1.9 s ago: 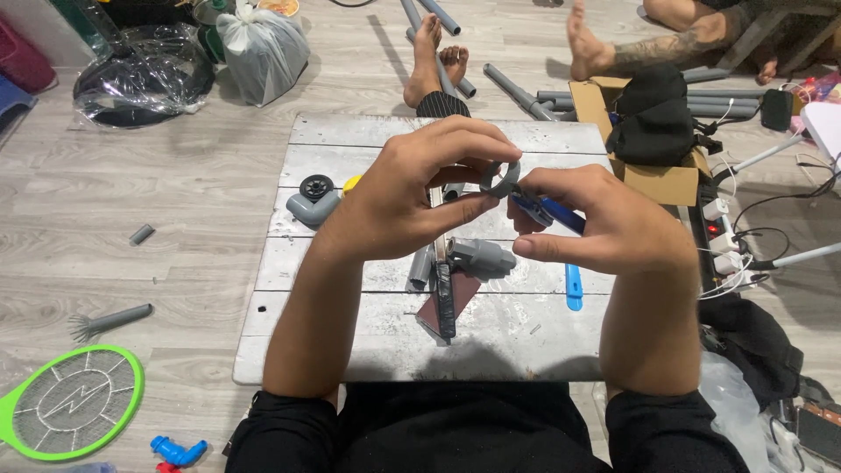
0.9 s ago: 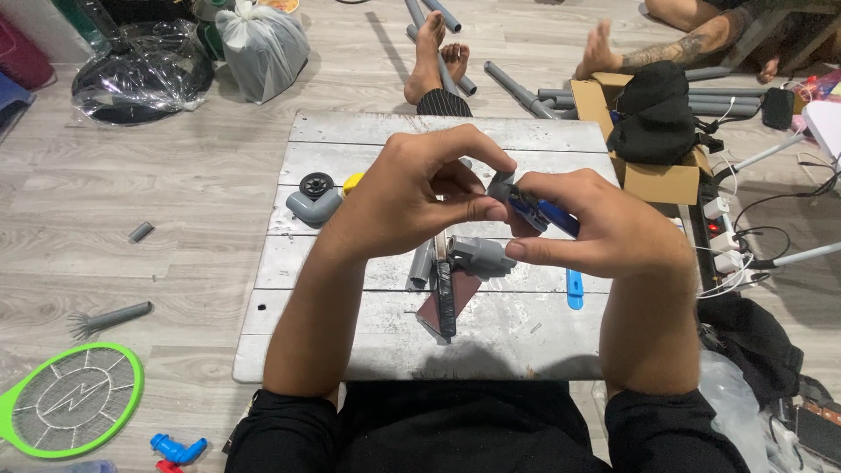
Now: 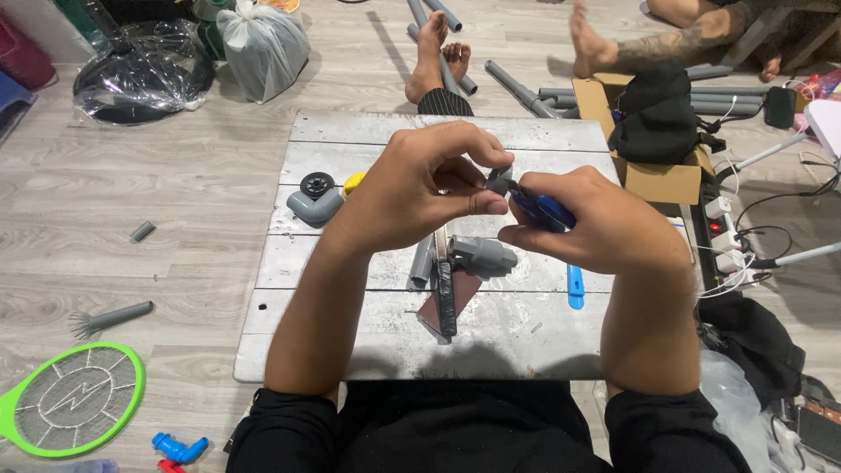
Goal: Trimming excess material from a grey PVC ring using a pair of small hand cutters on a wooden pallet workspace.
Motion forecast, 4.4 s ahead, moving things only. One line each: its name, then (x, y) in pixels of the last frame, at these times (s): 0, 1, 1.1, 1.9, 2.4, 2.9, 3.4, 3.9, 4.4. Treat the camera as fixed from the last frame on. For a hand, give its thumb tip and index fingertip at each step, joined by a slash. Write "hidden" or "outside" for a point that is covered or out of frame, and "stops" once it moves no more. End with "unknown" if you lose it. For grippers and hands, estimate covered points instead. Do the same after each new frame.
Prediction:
left hand: (505, 211)/(506, 165) (504, 210)/(513, 163) (502, 211)/(512, 162) (505, 213)/(507, 174) (506, 212)/(510, 167) (505, 200)/(515, 160) (505, 210)/(517, 126) (506, 210)/(523, 130) (503, 205)/(526, 130)

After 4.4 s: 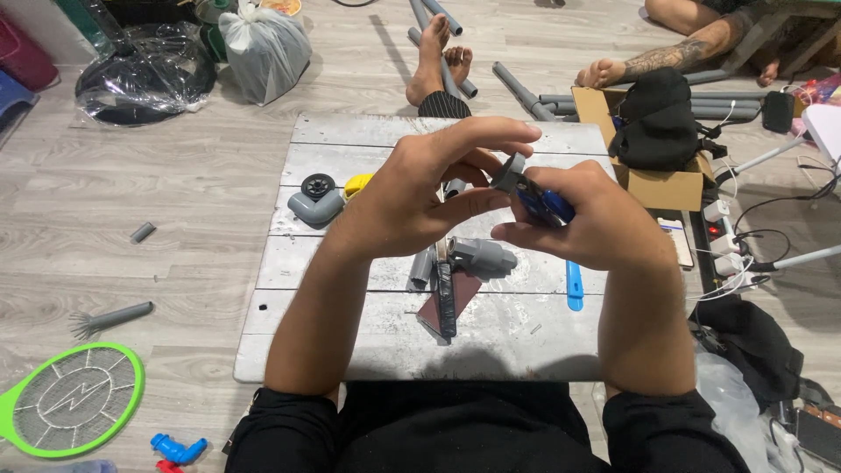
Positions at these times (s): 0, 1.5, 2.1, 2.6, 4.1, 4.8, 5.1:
grey PVC ring: (509, 173) (495, 181) (495, 184) (498, 185) (499, 190) stops
left hand: (505, 206)/(529, 132) (488, 211)/(518, 164) (489, 214)/(514, 168) (491, 214)/(521, 164) (497, 217)/(520, 173) stops
right hand: (500, 243)/(528, 223) (502, 246)/(519, 228) (505, 261)/(503, 224) (499, 244)/(511, 223) (512, 262)/(519, 236) (511, 255)/(523, 235) (514, 268)/(505, 226)

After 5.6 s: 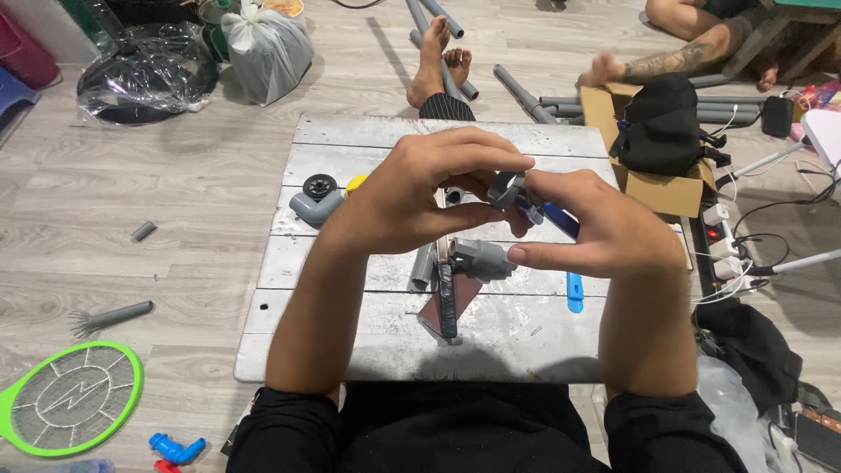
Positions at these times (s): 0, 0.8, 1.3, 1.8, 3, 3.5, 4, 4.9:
right hand: (517, 260)/(505, 221) (506, 244)/(524, 226) (512, 266)/(523, 235) (513, 261)/(520, 230) (499, 240)/(515, 226) (511, 251)/(522, 227) (507, 254)/(516, 231) (513, 262)/(517, 229)

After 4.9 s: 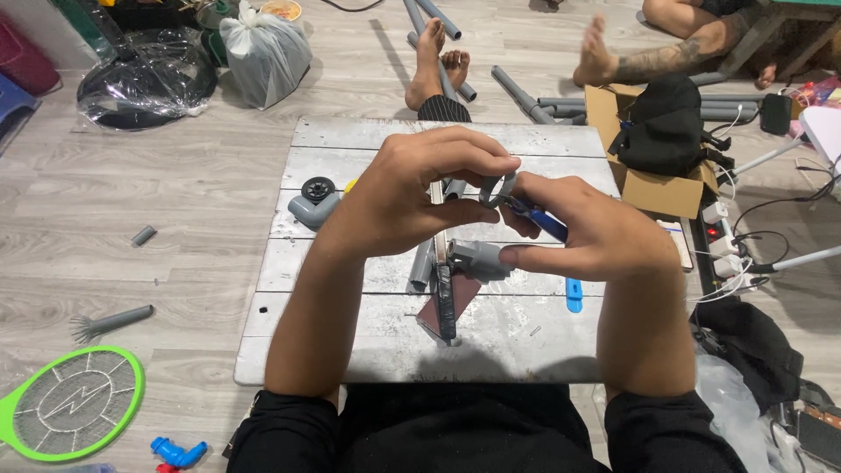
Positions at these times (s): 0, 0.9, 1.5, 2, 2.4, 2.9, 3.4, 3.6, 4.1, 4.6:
left hand: (494, 223)/(515, 172) (495, 219)/(515, 169) (498, 217)/(519, 166) (497, 216)/(517, 161) (492, 209)/(519, 158) (499, 217)/(510, 162) (499, 213)/(511, 156) (496, 211)/(509, 155) (492, 209)/(511, 156) (502, 231)/(517, 173)
right hand: (508, 263)/(512, 230) (512, 256)/(518, 229) (498, 245)/(510, 225) (499, 250)/(513, 229) (513, 249)/(525, 233) (511, 248)/(524, 231) (511, 245)/(523, 232) (509, 245)/(522, 228) (505, 240)/(524, 226) (508, 261)/(518, 241)

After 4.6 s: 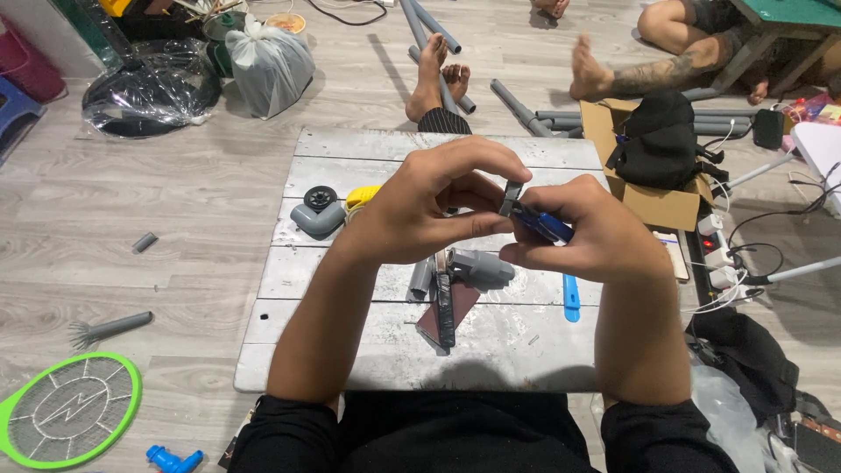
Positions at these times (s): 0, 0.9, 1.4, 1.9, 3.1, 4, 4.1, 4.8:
grey PVC ring: (511, 198) (505, 193) (505, 194) (508, 190) (518, 186) (514, 162) stops
blue-handled hand cutters: (541, 223) (547, 217) (543, 215) (540, 212) (538, 203) (548, 197) stops
left hand: (506, 231)/(522, 175) (503, 222)/(524, 178) (500, 222)/(526, 178) (504, 219)/(525, 171) (514, 208)/(535, 164) (510, 197)/(531, 138) stops
right hand: (512, 262)/(522, 242) (516, 259)/(515, 227) (510, 249)/(527, 235) (505, 247)/(520, 232) (509, 236)/(515, 226) (518, 228)/(539, 231) stops

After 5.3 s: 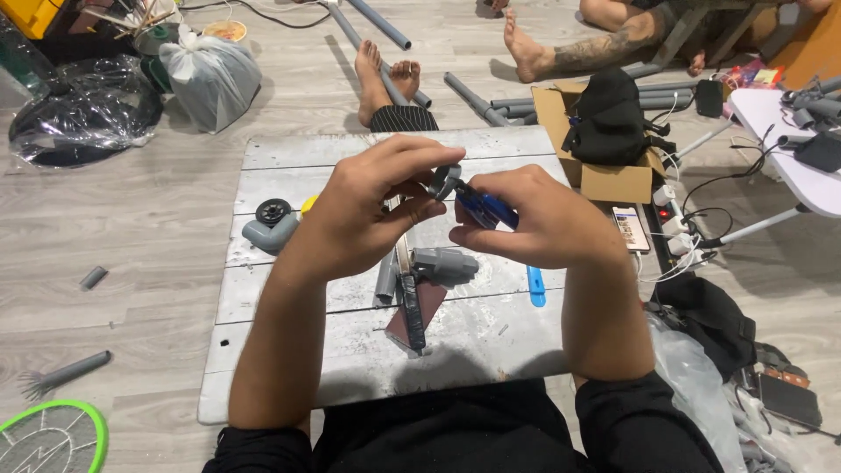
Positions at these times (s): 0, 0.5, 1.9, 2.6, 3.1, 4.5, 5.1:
grey PVC ring: (444, 181) (446, 192) (450, 199) (453, 200) (454, 203) (461, 194) (467, 188)
left hand: (442, 210)/(463, 157) (447, 223)/(464, 168) (454, 231)/(476, 181) (453, 235)/(474, 181) (453, 236)/(473, 182) (473, 228)/(473, 164) (486, 220)/(476, 157)
right hand: (459, 241)/(472, 227) (455, 247)/(467, 232) (460, 253)/(485, 241) (459, 254)/(471, 240) (455, 254)/(482, 244) (452, 242)/(478, 235) (445, 235)/(470, 230)

